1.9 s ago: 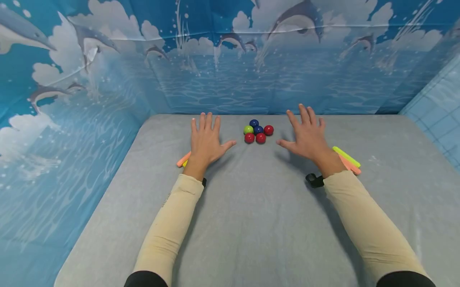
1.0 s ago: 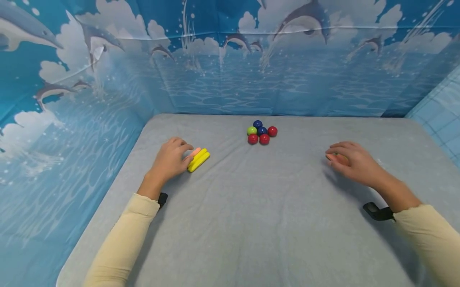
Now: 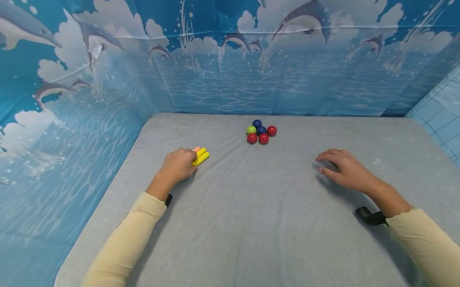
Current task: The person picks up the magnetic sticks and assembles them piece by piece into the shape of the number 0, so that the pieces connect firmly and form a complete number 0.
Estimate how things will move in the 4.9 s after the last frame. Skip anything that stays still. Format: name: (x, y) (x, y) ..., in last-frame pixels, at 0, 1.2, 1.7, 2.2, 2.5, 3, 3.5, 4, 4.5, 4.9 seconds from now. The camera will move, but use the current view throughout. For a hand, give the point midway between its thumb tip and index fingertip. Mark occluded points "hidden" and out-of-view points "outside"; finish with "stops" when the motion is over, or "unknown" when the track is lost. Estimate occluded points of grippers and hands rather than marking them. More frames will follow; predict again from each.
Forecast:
yellow magnetic stick: (201, 159) (244, 153) (264, 150) stops
red magnetic ball: (272, 131) (272, 131) (272, 131) (272, 131) (272, 131) (272, 131) (275, 134) (279, 137) (287, 142) (287, 144)
left hand: (203, 167) (246, 154) (264, 150) stops
right hand: (324, 166) (320, 170) (314, 163) (307, 154) (298, 146) (285, 127) (284, 134) (284, 134) (292, 142) (292, 143)

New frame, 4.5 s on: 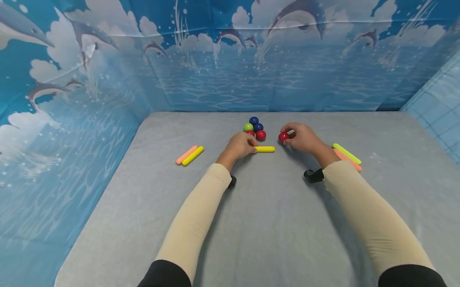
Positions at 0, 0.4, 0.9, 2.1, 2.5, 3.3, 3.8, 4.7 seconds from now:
red magnetic ball: (251, 133) (251, 133) (251, 133) (251, 133) (251, 133) (251, 133) (247, 137) (240, 138)
left hand: (264, 149) (264, 149) (264, 150) (262, 144) (264, 144) (249, 132) (252, 135) (249, 137)

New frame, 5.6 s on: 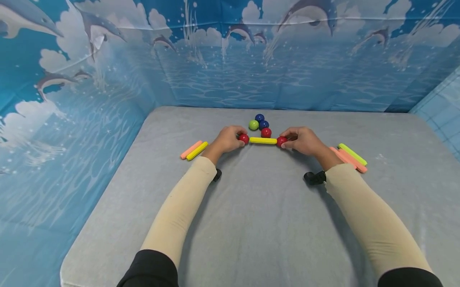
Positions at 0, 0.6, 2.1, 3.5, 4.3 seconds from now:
salmon pink magnetic stick: (191, 149) (191, 149) (191, 149) (195, 148) (192, 137)
left hand: (253, 138) (253, 139) (251, 137) (201, 148) (201, 136)

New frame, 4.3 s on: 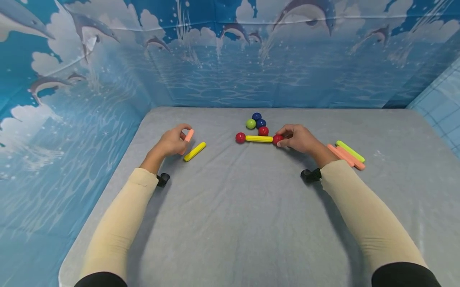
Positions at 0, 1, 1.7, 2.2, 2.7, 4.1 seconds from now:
salmon pink magnetic stick: (188, 138) (230, 164) (237, 152) (238, 152) stops
left hand: (196, 137) (242, 157) (246, 145) (247, 145) (247, 147) (249, 138)

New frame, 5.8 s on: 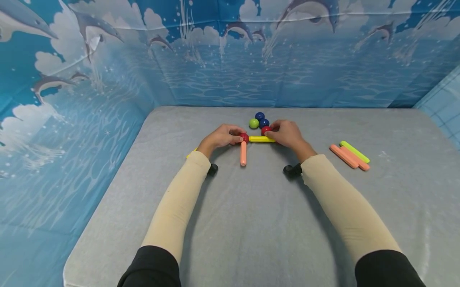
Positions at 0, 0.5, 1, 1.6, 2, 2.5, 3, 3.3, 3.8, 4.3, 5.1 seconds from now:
red magnetic ball: (266, 131) (270, 131) (273, 150) (266, 167) (255, 174) (250, 171) (249, 171) (246, 169) (240, 171) (240, 170) (243, 166)
right hand: (276, 131) (279, 131) (279, 151) (271, 170) (260, 176) (255, 172) (253, 172) (251, 172) (250, 171) (245, 171) (251, 167)

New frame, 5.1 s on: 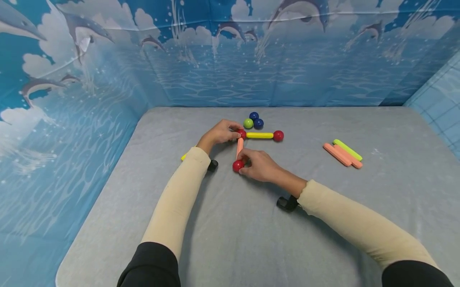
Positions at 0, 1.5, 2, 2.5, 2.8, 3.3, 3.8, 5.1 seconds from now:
yellow magnetic stick: (260, 136) (254, 134) (254, 134) (247, 133) (246, 133) (244, 131) (244, 131) hidden
yellow magnetic stick: (184, 157) (190, 152) (193, 149) (192, 147) (192, 148) (191, 150) (190, 152) (218, 177)
left hand: (249, 133) (204, 145) (201, 148) (199, 147) (199, 148) (200, 148) (201, 150) (230, 171)
right hand: (246, 166) (248, 165) (252, 140) (247, 136) (247, 135) (245, 134) stops

